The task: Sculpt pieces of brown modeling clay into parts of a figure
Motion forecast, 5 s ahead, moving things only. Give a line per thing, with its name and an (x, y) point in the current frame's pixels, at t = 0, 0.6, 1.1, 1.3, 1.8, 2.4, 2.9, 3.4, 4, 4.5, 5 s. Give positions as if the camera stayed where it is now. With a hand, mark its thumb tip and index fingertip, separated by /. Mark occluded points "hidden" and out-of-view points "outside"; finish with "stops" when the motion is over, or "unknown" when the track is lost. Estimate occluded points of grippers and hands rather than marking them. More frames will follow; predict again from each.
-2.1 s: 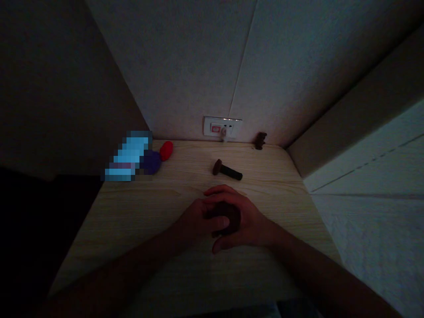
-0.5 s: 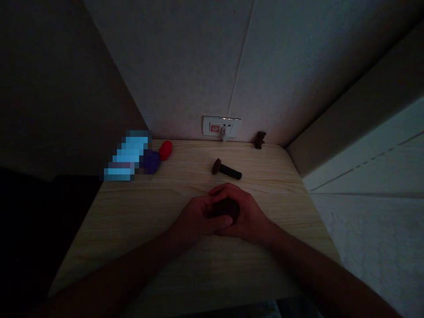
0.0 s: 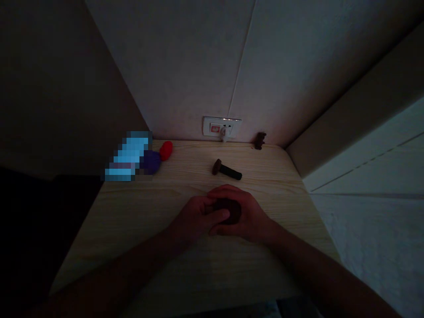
left hand: (230, 213)/(229, 214) (230, 213)/(226, 214) (230, 216)/(228, 216) (232, 215)/(228, 218) (231, 217)/(229, 219) (231, 220)/(227, 222) (230, 214)/(229, 213) (231, 219)/(227, 221) (232, 221)/(227, 222) (232, 223)/(220, 228) (231, 228)/(234, 216)
right hand: (211, 237)/(208, 199) (210, 236)/(209, 198) (209, 250)/(206, 200) (206, 244)/(203, 201) (208, 243)/(202, 200) (209, 249)/(202, 197) (213, 233)/(213, 199) (215, 246)/(214, 204) (212, 246)/(208, 204) (214, 245)/(216, 207) (215, 250)/(211, 211)

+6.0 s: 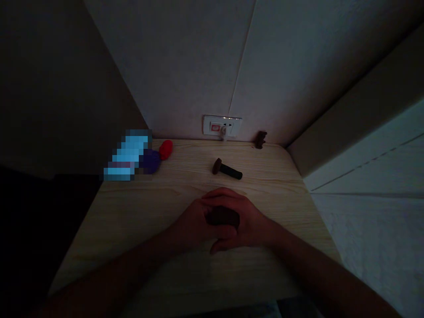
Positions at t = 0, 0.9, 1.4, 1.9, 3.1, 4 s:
large flattened lump of brown clay: (224, 217) (227, 219) (226, 209) (223, 211) (214, 194) (213, 194)
left hand: (236, 235)/(236, 217) (236, 228)/(234, 218) (232, 213)/(228, 211) (232, 214)/(228, 213) (221, 185)/(221, 187) (225, 207)/(220, 197)
right hand: (213, 259)/(201, 205) (215, 255)/(203, 205) (210, 228)/(214, 199) (209, 232)/(207, 201) (200, 206)/(204, 183) (202, 209)/(200, 180)

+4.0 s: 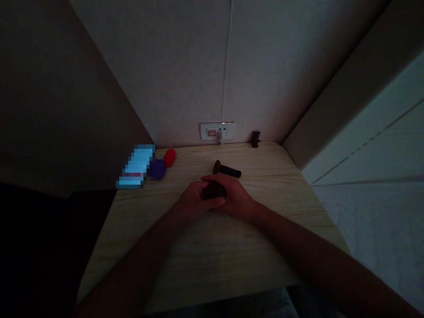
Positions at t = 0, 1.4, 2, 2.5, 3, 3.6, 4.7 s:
left hand: (226, 203)/(222, 195) (221, 205)/(220, 196) (223, 200)/(224, 190) (223, 202)/(222, 191) (223, 196)/(224, 192) (220, 190)/(222, 186) (225, 198)/(224, 196)
right hand: (206, 207)/(202, 181) (207, 209)/(201, 182) (209, 202)/(208, 183) (210, 208)/(207, 185) (211, 204)/(206, 179) (208, 207)/(211, 182) (210, 208)/(206, 180)

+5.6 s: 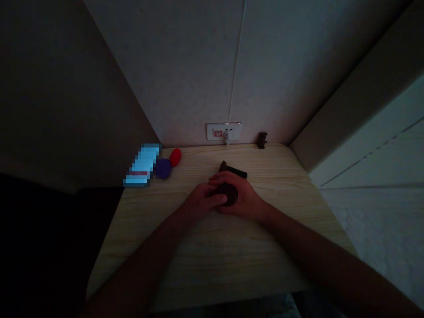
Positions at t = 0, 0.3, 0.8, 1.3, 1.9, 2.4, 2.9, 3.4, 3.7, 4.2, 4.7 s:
left hand: (228, 199)/(228, 198) (230, 196)/(229, 192) (229, 195)/(231, 190) (227, 199)/(228, 193) (227, 188)/(227, 186) (228, 191)/(228, 189) (229, 193)/(231, 195) stops
right hand: (214, 210)/(211, 187) (216, 203)/(214, 184) (216, 201)/(217, 183) (214, 213)/(212, 185) (213, 205)/(217, 183) (215, 202)/(213, 182) (214, 207)/(211, 174) (214, 205)/(214, 185) (215, 204)/(216, 182) stops

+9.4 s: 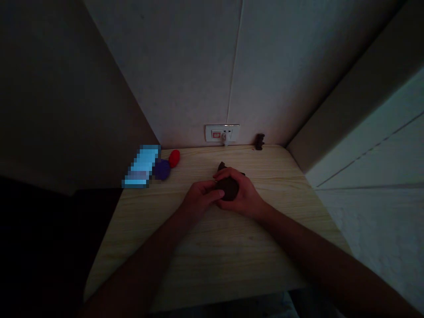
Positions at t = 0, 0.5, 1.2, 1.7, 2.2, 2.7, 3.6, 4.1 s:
left hand: (225, 192)/(226, 190) (224, 192)/(224, 192) (221, 184)/(222, 189) (223, 189)/(223, 190) (226, 192)/(227, 192) (225, 188)/(225, 186) stops
right hand: (214, 202)/(217, 181) (214, 206)/(212, 184) (213, 199)/(216, 183) (213, 204)/(215, 180) (214, 206)/(214, 188) (213, 204)/(216, 181) (213, 204)/(215, 179) (212, 208)/(213, 189)

